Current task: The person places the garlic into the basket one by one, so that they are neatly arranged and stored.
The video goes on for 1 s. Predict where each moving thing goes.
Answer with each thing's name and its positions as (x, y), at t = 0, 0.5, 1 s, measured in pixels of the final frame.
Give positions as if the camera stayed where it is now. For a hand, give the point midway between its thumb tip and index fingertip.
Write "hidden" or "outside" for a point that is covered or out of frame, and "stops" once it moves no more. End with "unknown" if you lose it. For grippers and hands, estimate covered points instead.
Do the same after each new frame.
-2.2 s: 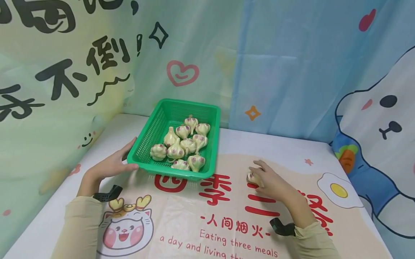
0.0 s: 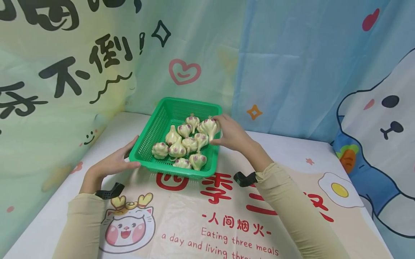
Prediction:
white garlic bulb with purple streaks: (210, 128) (199, 120) (195, 127)
right hand: (216, 131) (204, 123) (200, 128)

